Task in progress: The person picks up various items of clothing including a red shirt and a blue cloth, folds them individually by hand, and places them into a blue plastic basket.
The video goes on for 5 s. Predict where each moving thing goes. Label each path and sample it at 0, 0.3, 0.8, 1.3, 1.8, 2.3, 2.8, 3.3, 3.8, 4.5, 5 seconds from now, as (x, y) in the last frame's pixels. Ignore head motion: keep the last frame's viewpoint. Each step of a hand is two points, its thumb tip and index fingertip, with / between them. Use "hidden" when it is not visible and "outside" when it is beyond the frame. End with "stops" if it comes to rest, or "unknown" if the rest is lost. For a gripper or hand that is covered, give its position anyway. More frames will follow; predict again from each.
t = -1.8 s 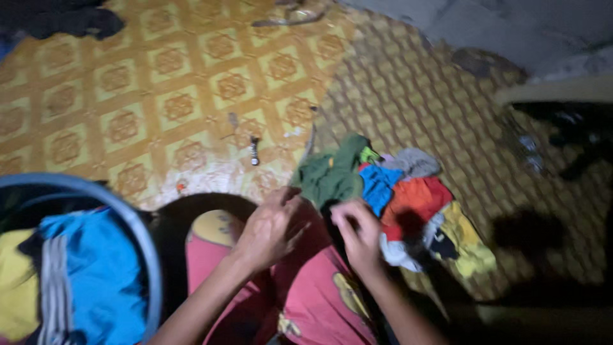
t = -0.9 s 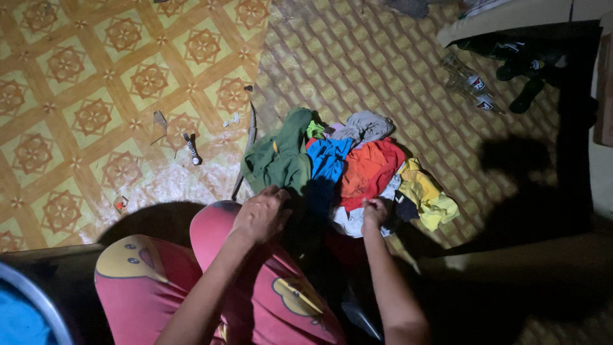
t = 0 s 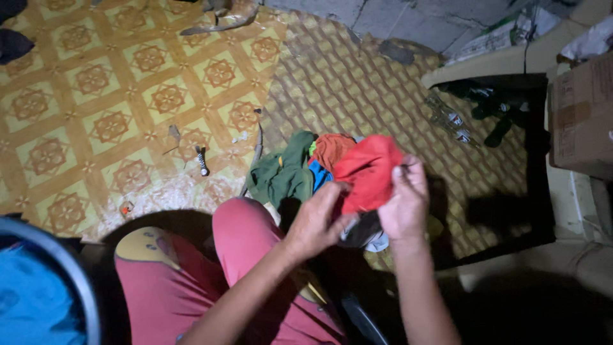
red shorts: (368, 172) (300, 186) (295, 206) (302, 218) (313, 219) (314, 217) (311, 233) (299, 228) (303, 222) (331, 203) (345, 206)
left hand: (354, 217)/(343, 190) (312, 194)/(302, 185) (313, 213)/(299, 195) (293, 196)/(296, 190) (286, 209)/(290, 196) (310, 226)/(307, 209) (295, 208)/(302, 205) (292, 195)/(311, 200) (303, 231)/(307, 207) (297, 202)/(289, 202) (335, 206)/(310, 196)
right hand: (397, 169)/(403, 157) (309, 214)/(324, 178) (313, 201)/(311, 187) (314, 220)/(322, 204) (328, 209)/(328, 196) (329, 205)/(328, 198) (335, 212)/(323, 193) (328, 215)/(331, 205) (333, 209)/(330, 204) (390, 185)/(378, 194) (384, 210)/(373, 221)

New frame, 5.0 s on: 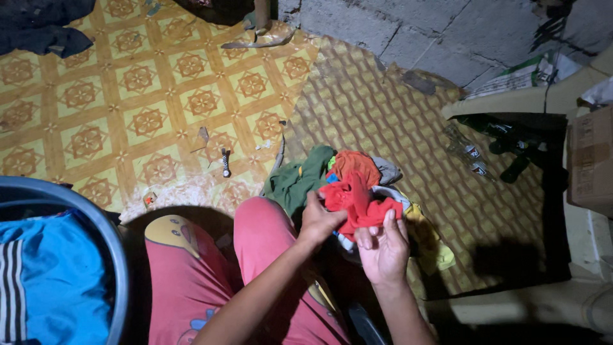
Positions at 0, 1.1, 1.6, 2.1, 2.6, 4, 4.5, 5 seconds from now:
red shorts: (358, 205) (325, 203) (336, 210) (332, 219) (325, 220) (340, 208) (333, 221) (321, 220)
left hand: (347, 210)/(324, 199) (337, 211)/(334, 210) (336, 218)/(334, 197) (332, 210)/(335, 198) (313, 196)/(317, 190) (305, 181)/(308, 188) (332, 182)/(329, 192) (336, 201)/(318, 187)
right hand: (395, 212)/(384, 221) (361, 225)/(372, 204) (354, 211)/(365, 207) (341, 225)/(343, 216) (328, 225)/(334, 211) (401, 200)/(393, 197) (369, 227)/(372, 221) (347, 219)/(362, 213)

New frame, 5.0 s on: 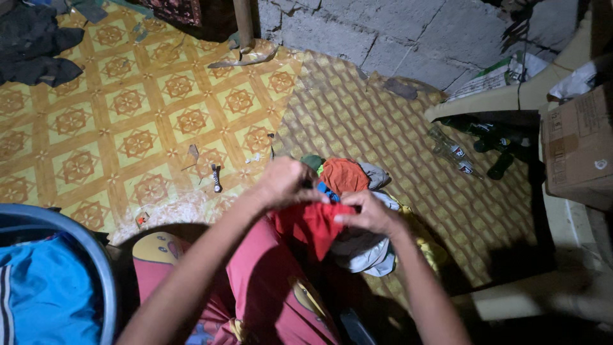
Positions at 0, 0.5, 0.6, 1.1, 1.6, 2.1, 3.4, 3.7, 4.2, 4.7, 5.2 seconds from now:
red shorts: (312, 224) (306, 167) (304, 162) (270, 169) (253, 157) (253, 163) (240, 285) (239, 288) (236, 286) (230, 292) (241, 289)
left hand: (325, 205)/(307, 193) (268, 162)/(258, 164) (263, 155)/(253, 158) (229, 152)/(224, 146) (207, 150)/(203, 139) (190, 149)/(188, 138) outside (193, 267)/(192, 260) (189, 227)/(187, 230) (175, 336)/(173, 330) outside
right hand: (338, 222)/(353, 215) (353, 176)/(358, 164) (351, 167)/(351, 155) (328, 149)/(322, 142) (311, 129)/(305, 126) (322, 128)/(311, 121) outside/(307, 339) (285, 233)/(284, 228) (281, 198)/(286, 197) (306, 279)/(307, 270) (323, 296)/(313, 292)

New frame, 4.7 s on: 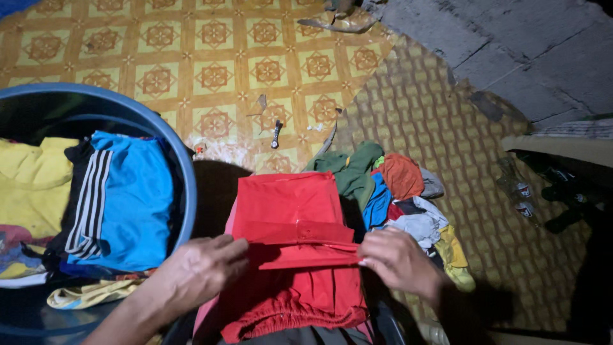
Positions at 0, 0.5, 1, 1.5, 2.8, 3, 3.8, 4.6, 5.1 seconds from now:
red shorts: (291, 251) (295, 252) (290, 255) (291, 253) (297, 276) (296, 280) (306, 254) (423, 157) (397, 212)
left hand: (236, 274)/(235, 268) (227, 306)/(237, 291) (250, 221)/(251, 206) (253, 202)/(256, 190) (243, 280)/(252, 269) (247, 300)/(253, 286) (245, 203)/(242, 199) (374, 132)/(372, 120) (372, 170)/(373, 161)
right hand: (363, 264)/(366, 255) (370, 285)/(362, 279) (339, 191)/(334, 186) (331, 192)/(332, 190) (369, 261)/(363, 264) (358, 291)/(351, 285) (376, 202)/(375, 196) (475, 185)/(480, 181) (456, 212)/(456, 208)

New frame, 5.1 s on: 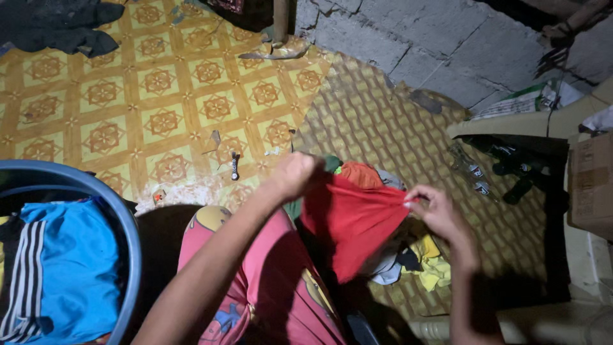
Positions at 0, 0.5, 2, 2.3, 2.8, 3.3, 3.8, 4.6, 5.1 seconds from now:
red shorts: (351, 217) (357, 196) (257, 253) (259, 262) (262, 226) (263, 224) (273, 225) (112, 278) (133, 264)
left hand: (320, 182)/(319, 173) (325, 184)/(326, 171) (171, 330)/(174, 316) (189, 341)/(194, 327) (204, 220)/(203, 220) (202, 225)/(194, 226) (227, 224)/(210, 214) outside/(28, 338) (103, 310)/(45, 285)
right hand: (408, 206)/(407, 202) (420, 200)/(422, 198) (333, 299)/(326, 286) (323, 319)/(310, 308) (300, 208)/(294, 205) (306, 217)/(314, 221) (287, 209)/(289, 197) (66, 226)/(59, 204) (71, 265)/(41, 239)

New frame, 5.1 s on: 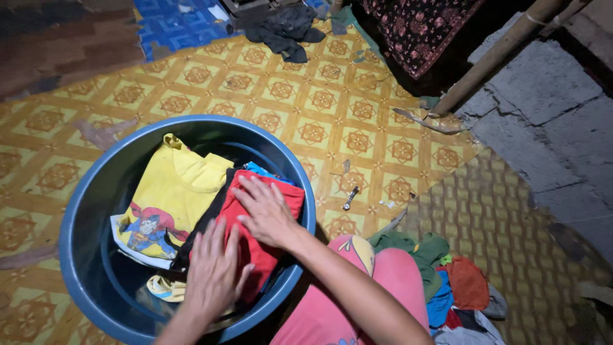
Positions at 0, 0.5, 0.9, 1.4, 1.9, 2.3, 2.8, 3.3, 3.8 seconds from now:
red shorts: (253, 234) (252, 242) (247, 239) (218, 212) stops
pale gray garment: (469, 334) (469, 334) (469, 334) (469, 334) (469, 334) (469, 334) (480, 342) (483, 337) (541, 327)
left hand: (251, 266)/(233, 226) (256, 267)/(230, 208) (253, 264)/(231, 205) (308, 241)/(314, 198) (437, 285)/(453, 254) (464, 319)/(477, 299) (441, 319)/(451, 299) (431, 322)/(435, 307) (491, 332)/(500, 314)
right hand: (242, 218)/(238, 189) (234, 235)/(232, 190) (234, 233)/(232, 191) (310, 228)/(308, 203) (435, 268)/(434, 259) (480, 323)/(480, 319) (424, 341)/(429, 332) (484, 330)/(488, 330) (557, 313)/(554, 311)

